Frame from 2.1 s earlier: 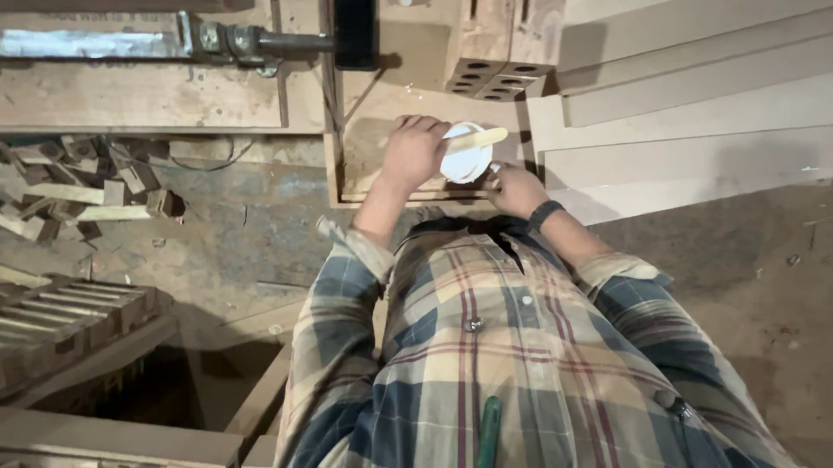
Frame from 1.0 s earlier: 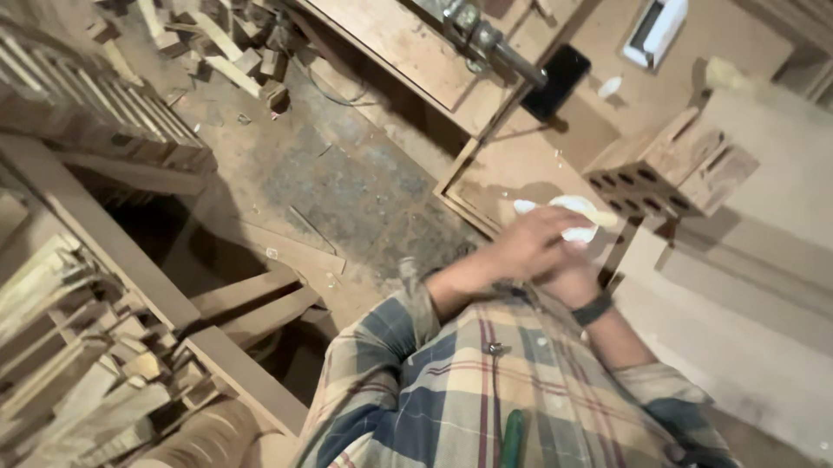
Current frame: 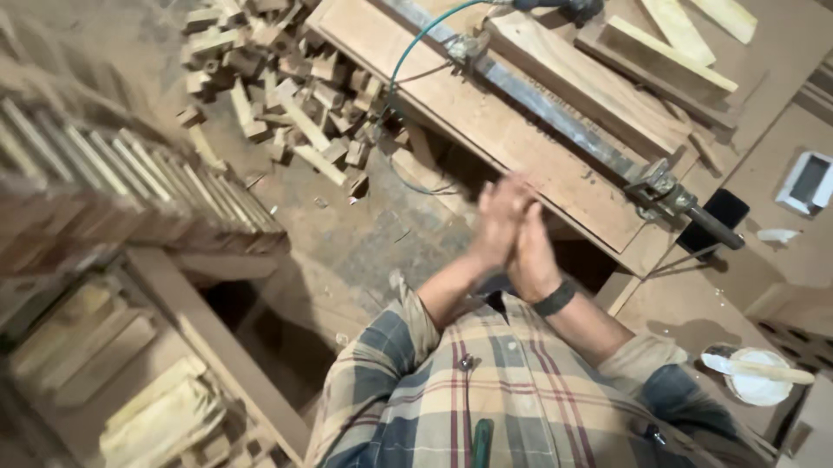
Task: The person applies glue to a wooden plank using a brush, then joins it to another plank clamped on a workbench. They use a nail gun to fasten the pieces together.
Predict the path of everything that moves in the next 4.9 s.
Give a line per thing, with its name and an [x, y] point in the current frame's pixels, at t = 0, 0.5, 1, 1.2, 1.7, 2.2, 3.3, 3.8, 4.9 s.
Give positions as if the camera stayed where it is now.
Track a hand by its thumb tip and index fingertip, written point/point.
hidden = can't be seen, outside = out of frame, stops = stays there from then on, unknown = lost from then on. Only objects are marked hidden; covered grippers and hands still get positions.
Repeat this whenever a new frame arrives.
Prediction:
long metal bar clamp: [547, 110] [527, 128] [516, 138] [517, 131] [543, 115] stops
wooden plank with glued edge: hidden hidden hidden hidden hidden hidden hidden outside [612, 406]
left hand: [521, 204]/[534, 181] [451, 137]/[433, 123] [450, 76]/[455, 80] [450, 81]/[448, 83] outside [455, 157]/[476, 129] [625, 308]/[634, 310] outside [572, 339]/[559, 345]
right hand: [541, 207]/[509, 192] [552, 166]/[583, 125] [561, 168]/[575, 165] [563, 159]/[575, 162] [531, 192]/[563, 160] [534, 206]/[574, 205] [640, 342]/[678, 360] outside [635, 453]/[635, 426]

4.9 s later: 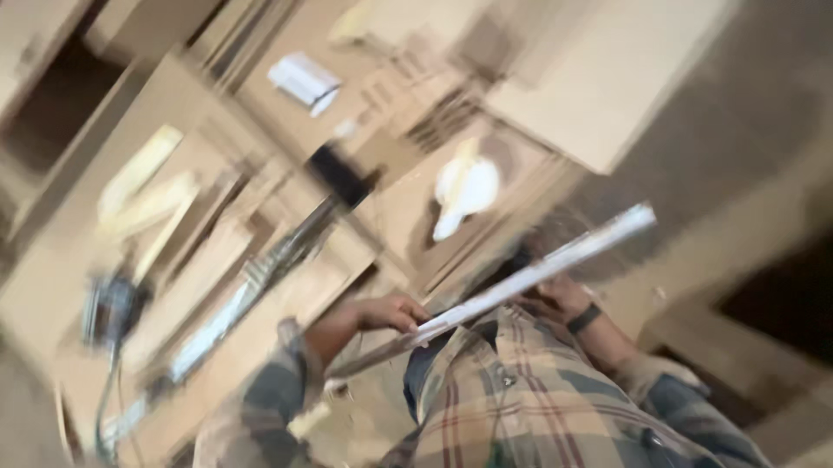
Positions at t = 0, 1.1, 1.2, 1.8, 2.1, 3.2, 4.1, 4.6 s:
wooden plank with glued edge: [495, 296] [277, 315] [275, 309] [267, 313] [260, 328] [240, 344] [226, 358] [254, 325]
long flat MDF plank: hidden hidden hidden hidden hidden hidden [556, 50] [636, 190]
left hand: [415, 335]/[434, 328] [256, 340]/[249, 329] [252, 336]/[246, 325] [244, 335]/[245, 338] [237, 345]/[236, 348] [279, 325]/[233, 300] [261, 334]/[239, 312] [269, 321]/[246, 299]
right hand: [541, 288]/[522, 271] [288, 309]/[282, 294] [289, 301]/[281, 287] [308, 291]/[307, 282] [308, 288]/[318, 254] [311, 267]/[318, 246] [525, 47]/[537, 34] [594, 253]/[598, 230]

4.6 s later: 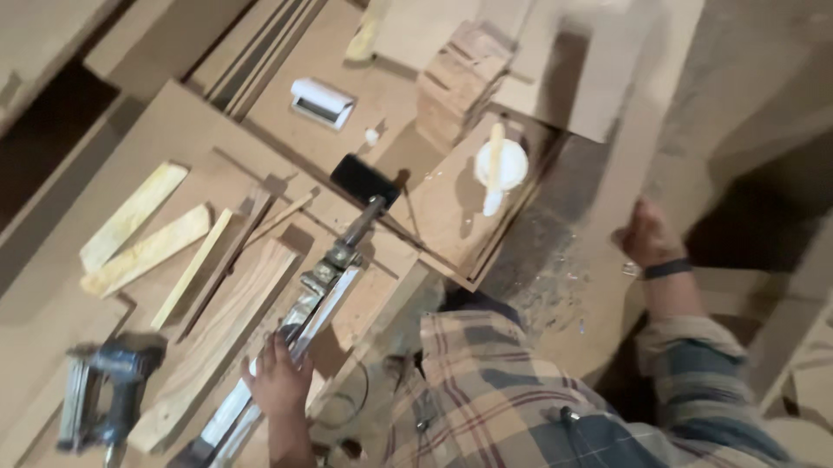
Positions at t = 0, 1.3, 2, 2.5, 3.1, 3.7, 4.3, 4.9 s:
wooden plank with glued edge: [289, 361] [286, 353] [285, 351] [279, 374] [276, 371] [274, 367] [275, 387] [277, 389]
long flat MDF plank: [640, 143] [412, 294] [306, 365] [286, 401] [283, 400] [295, 380] [284, 407] [291, 408]
left hand: [305, 354]/[276, 335] [270, 382]/[224, 365] [262, 373]/[243, 356] [270, 395]/[241, 382] [300, 409]/[264, 385] [293, 410]/[252, 397] [316, 398]/[270, 380] [327, 382]/[295, 349]
right hand: [618, 203]/[614, 185] [452, 275]/[399, 258] [344, 355]/[293, 348] [333, 373]/[284, 362] [333, 371]/[285, 358] [337, 367]/[284, 362] [367, 295]/[362, 271] [375, 271]/[377, 255]

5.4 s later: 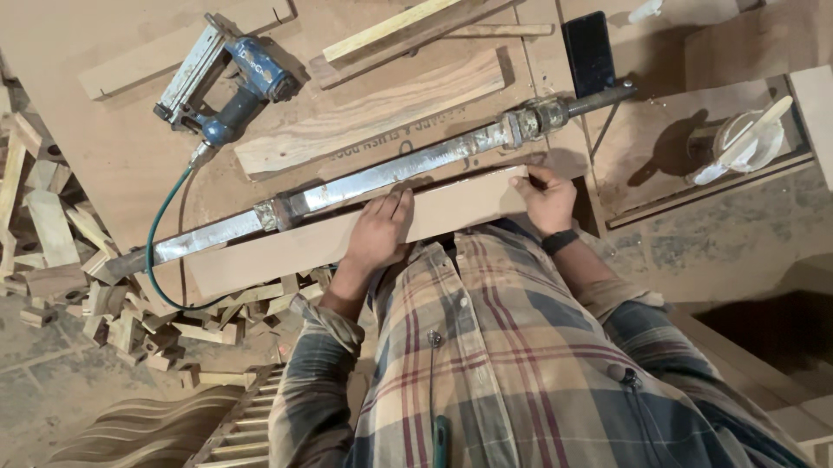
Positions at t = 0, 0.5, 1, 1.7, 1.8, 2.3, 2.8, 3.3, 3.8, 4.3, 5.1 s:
wooden plank with glued edge: [358, 209] [356, 209] [355, 207] [360, 206] [365, 206] [370, 205] [387, 200] [395, 195] [382, 201] [359, 200] [363, 195]
long flat MDF plank: [358, 235] [357, 235] [357, 232] [361, 232] [364, 233] [367, 230] [383, 221] [389, 217] [377, 229] [369, 226] [374, 221]
left hand: [402, 245]/[407, 190] [400, 245]/[408, 189] [397, 238]/[404, 190] [439, 220]/[442, 181] [438, 228]/[441, 185] [439, 233]/[439, 192] [439, 223]/[439, 190] [438, 228]/[439, 189] [436, 231]/[440, 188] [441, 214]/[440, 179] [458, 204]/[457, 180]
right hand: [515, 179]/[525, 169] [511, 182]/[519, 166] [517, 207]/[519, 160] [517, 200]/[521, 169] [514, 201]/[523, 171] [487, 224]/[497, 181] [502, 220]/[520, 179] [509, 205]/[520, 174] [509, 225]/[522, 184] [517, 194]/[518, 174] [155, 80]/[152, 90]

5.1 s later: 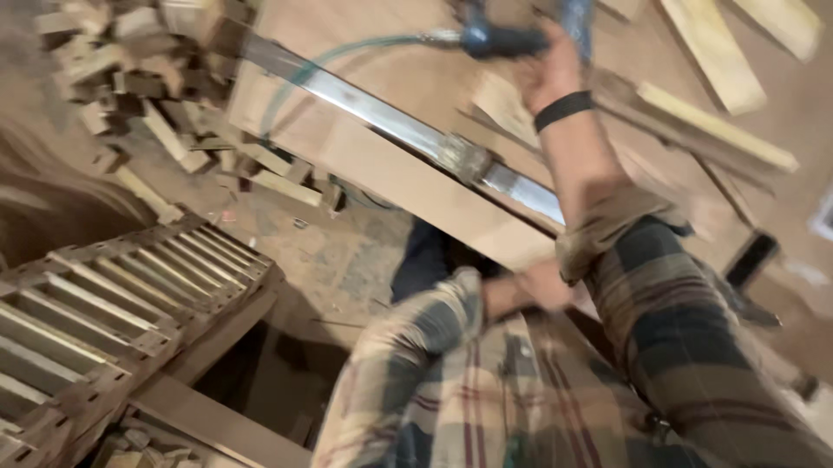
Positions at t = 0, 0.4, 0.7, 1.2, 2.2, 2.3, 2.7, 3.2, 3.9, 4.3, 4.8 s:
wooden plank with glued edge: [501, 204] [523, 213] [512, 210] [522, 234] [540, 251] [544, 250] [542, 250] [539, 244] [522, 238] [514, 237] [505, 234]
long flat MDF plank: [488, 231] [496, 234] [496, 230] [499, 252] [529, 269] [532, 267] [532, 267] [527, 263] [510, 258] [500, 258] [491, 253]
blue pneumatic nail gun: [534, 32] [567, 10] [754, 176] [629, 428] [628, 412] [628, 411] [629, 408] [610, 398] [614, 388] [611, 379] [613, 374]
left hand: [577, 288]/[596, 272] [580, 297]/[599, 276] [584, 295]/[603, 274] [558, 295]/[601, 270] [572, 299]/[583, 283] [580, 301]/[585, 283] [578, 293]/[585, 282] [577, 295]/[594, 278] [578, 297]/[595, 275] [561, 291]/[584, 271] [526, 286]/[549, 258]
right hand: outside outside [831, 201]/[784, 204] [641, 437]/[648, 444] [641, 405]/[645, 392] [641, 402]/[645, 390] [639, 396]/[640, 388] [623, 394]/[625, 385] [618, 379]/[626, 369] [612, 377]/[621, 368] [611, 370]/[616, 357]

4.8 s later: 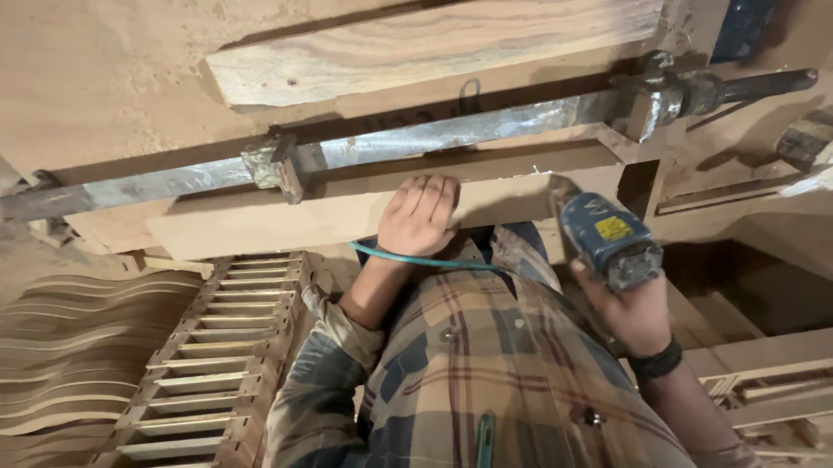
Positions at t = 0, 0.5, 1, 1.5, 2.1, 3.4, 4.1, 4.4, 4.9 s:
wooden plank with glued edge: [391, 182] [382, 181] [382, 181] [407, 180] [458, 165] [457, 161] [446, 167] [446, 166] [457, 164]
long flat MDF plank: [388, 214] [378, 215] [377, 214] [405, 214] [449, 199] [453, 196] [445, 203] [445, 202] [460, 199]
blue pneumatic nail gun: [607, 237] [558, 247] [556, 241] [563, 231] [580, 240] [566, 226] [520, 236] [518, 236] [524, 227]
left hand: [450, 218]/[453, 178] [446, 195]/[448, 173] [447, 195]/[447, 173] [414, 224]/[392, 187] [449, 207]/[455, 169] [411, 222]/[402, 175] [401, 195]/[399, 181] [402, 197]/[400, 179] [379, 222]/[373, 181]
right hand: [577, 266]/[582, 243] [532, 277]/[540, 263] [531, 273]/[540, 256] [537, 260]/[544, 239] [550, 264]/[559, 236] [536, 254]/[543, 225] [494, 266]/[506, 244] [494, 265]/[504, 244] [498, 260]/[508, 224]

